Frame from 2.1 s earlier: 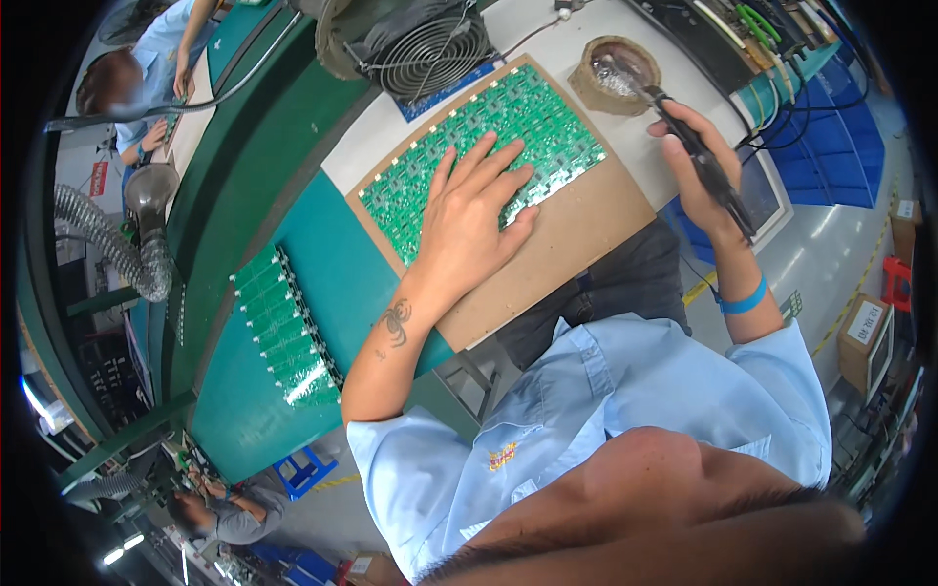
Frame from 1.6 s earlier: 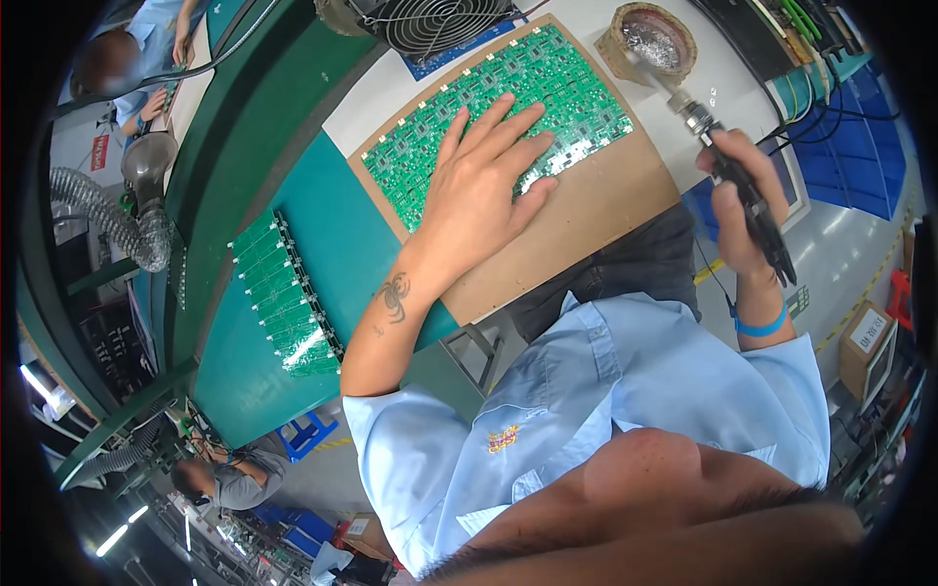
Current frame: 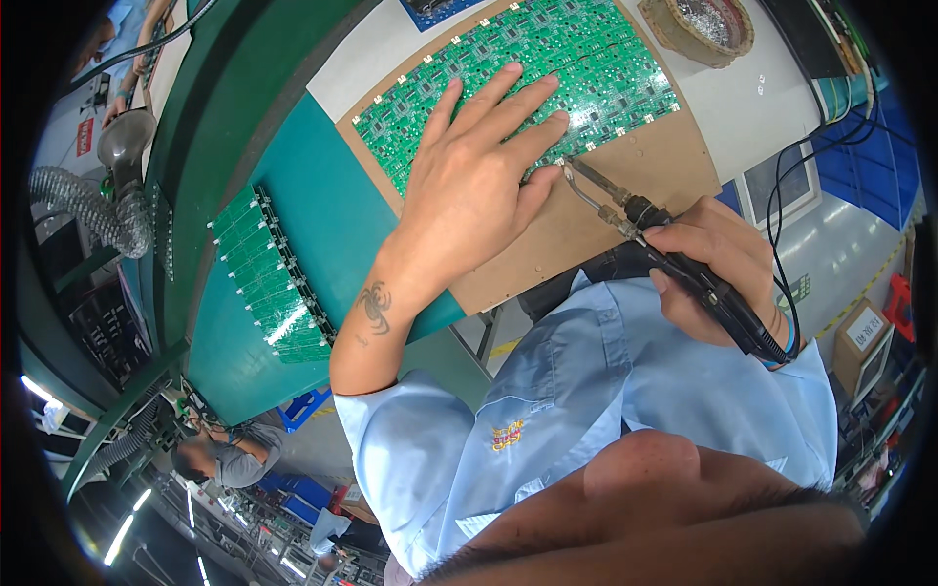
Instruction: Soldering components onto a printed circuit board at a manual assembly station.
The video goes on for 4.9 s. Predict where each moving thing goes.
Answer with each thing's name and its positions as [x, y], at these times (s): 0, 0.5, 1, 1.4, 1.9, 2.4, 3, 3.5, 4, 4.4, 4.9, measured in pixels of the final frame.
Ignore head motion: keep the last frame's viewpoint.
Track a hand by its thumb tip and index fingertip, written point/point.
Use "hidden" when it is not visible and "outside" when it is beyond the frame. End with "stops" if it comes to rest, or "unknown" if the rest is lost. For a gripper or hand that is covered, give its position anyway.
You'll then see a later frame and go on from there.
black soldering iron with solder feeder: [674, 256] [674, 257] [676, 260] [727, 226] [781, 140] [655, 270] [653, 262] [651, 262] [649, 261] [655, 268] [724, 213]
right hand: [664, 272]/[649, 237] [665, 274]/[650, 238] [665, 277]/[647, 238] [703, 242]/[704, 188] [754, 172]/[762, 117] [645, 290]/[627, 256] [637, 284]/[627, 247] unknown

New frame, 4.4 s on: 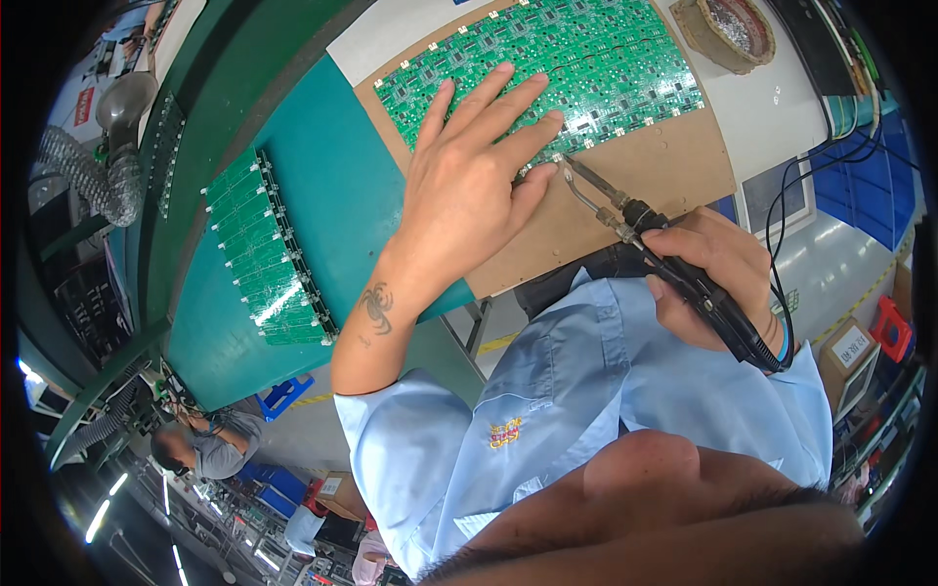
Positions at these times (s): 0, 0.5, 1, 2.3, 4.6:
black soldering iron with solder feeder: [673, 258] [740, 208] [789, 137] [704, 250] [667, 262]
right hand: [659, 277]/[644, 238] [714, 235]/[721, 181] [756, 149]/[764, 107] [686, 278]/[686, 240] [655, 278]/[639, 239]

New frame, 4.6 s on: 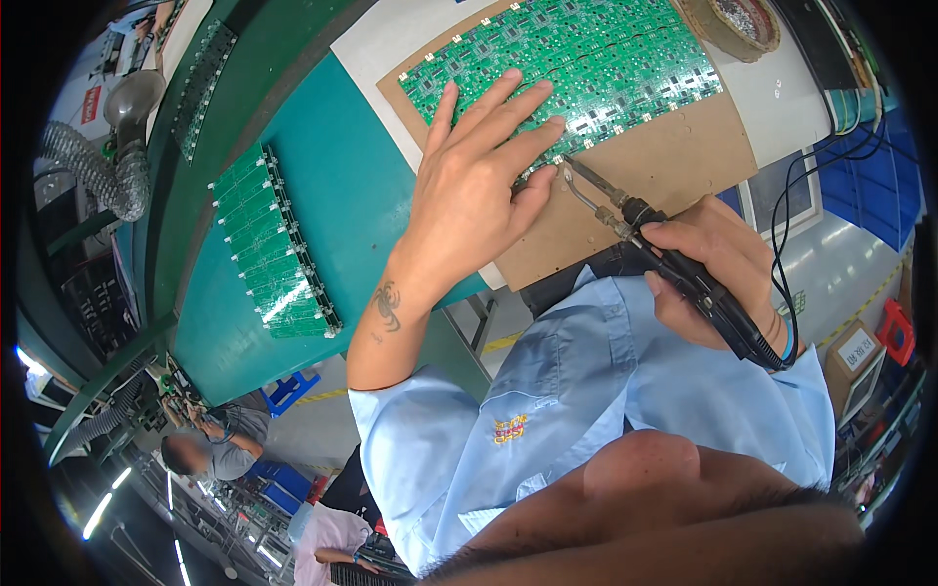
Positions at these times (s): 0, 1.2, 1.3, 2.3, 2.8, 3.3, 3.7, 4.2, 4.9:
black soldering iron with solder feeder: [671, 255] [774, 175] [755, 189] [657, 256] [654, 256] [654, 257] [684, 258] [792, 105] [673, 241]
right hand: [659, 273]/[642, 232] [759, 190]/[769, 137] [739, 216]/[745, 158] [646, 276]/[626, 235] [644, 278]/[626, 232] [646, 277]/[626, 233] [668, 280]/[656, 232] [780, 114]/[791, 77] [658, 271]/[644, 238]

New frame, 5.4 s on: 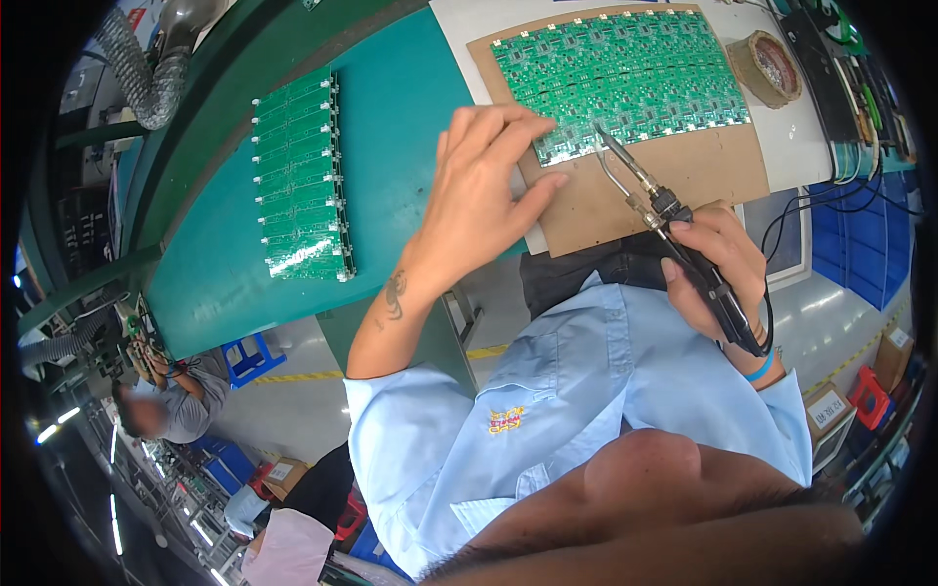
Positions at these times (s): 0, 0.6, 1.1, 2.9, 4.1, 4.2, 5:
green circuit board panel: [621, 79] [619, 86] [624, 86] hidden [607, 81] [606, 82] [641, 74]
black soldering iron with solder feeder: [686, 239] [666, 255] [664, 253] [664, 257] [801, 149] [796, 144] [747, 105]
left hand: [545, 170]/[552, 133] [527, 163]/[569, 143] [539, 168]/[571, 146] unknown
right hand: [668, 268]/[665, 228] [653, 284]/[643, 233] [652, 282]/[642, 230] [654, 285]/[643, 232] [779, 143]/[793, 115] [768, 138]/[780, 109] [732, 125]/[735, 92]

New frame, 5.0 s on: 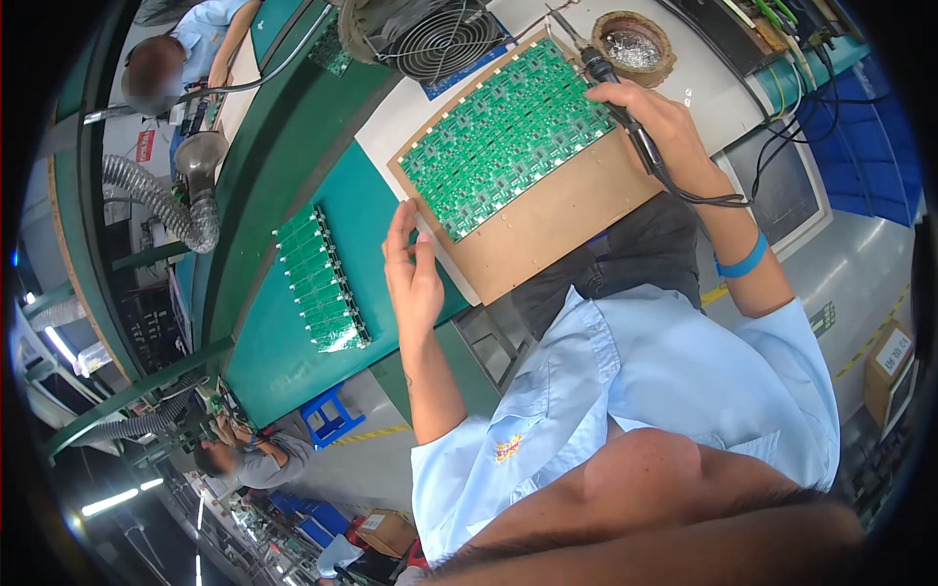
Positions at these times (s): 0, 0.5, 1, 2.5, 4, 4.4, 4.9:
green circuit board panel: [506, 135] [496, 147] [484, 180] [526, 211] [512, 224] [515, 223] [506, 228]
black soldering iron with solder feeder: [617, 103] [625, 104] [667, 100] [665, 130] stops
left hand: [426, 238]/[408, 205] [433, 228]/[395, 205] [418, 248]/[390, 243] unknown
right hand: [617, 128]/[593, 101] [615, 124]/[601, 99] [616, 128]/[642, 86] [619, 157]/[641, 122] stops

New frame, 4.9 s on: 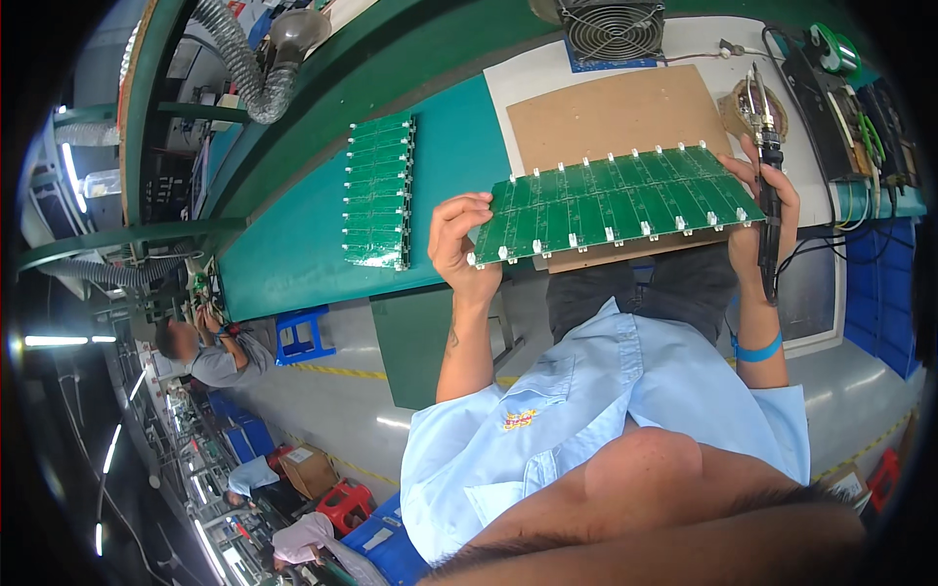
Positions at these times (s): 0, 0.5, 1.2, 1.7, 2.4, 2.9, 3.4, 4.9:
green circuit board panel: [613, 202] [600, 214] [384, 50] [405, 23] [430, 29] stops
black soldering iron with solder feeder: [769, 179] [755, 177] [764, 183] [783, 197] [783, 181] [797, 180] [779, 137] [794, 130]
left hand: [506, 221]/[489, 218] [481, 234]/[463, 235] [320, 111]/[323, 98] [342, 56]/[343, 47] [333, 157]/[316, 144] [340, 260]/[327, 257] [440, 233]/[415, 223] unknown
right hand: [723, 189]/[754, 166] [713, 194]/[746, 168] [720, 185]/[754, 165] [743, 207]/[771, 185] [746, 186]/[770, 166] [773, 167]/[791, 152] [746, 140]/[767, 112] [820, 165]/[802, 130]

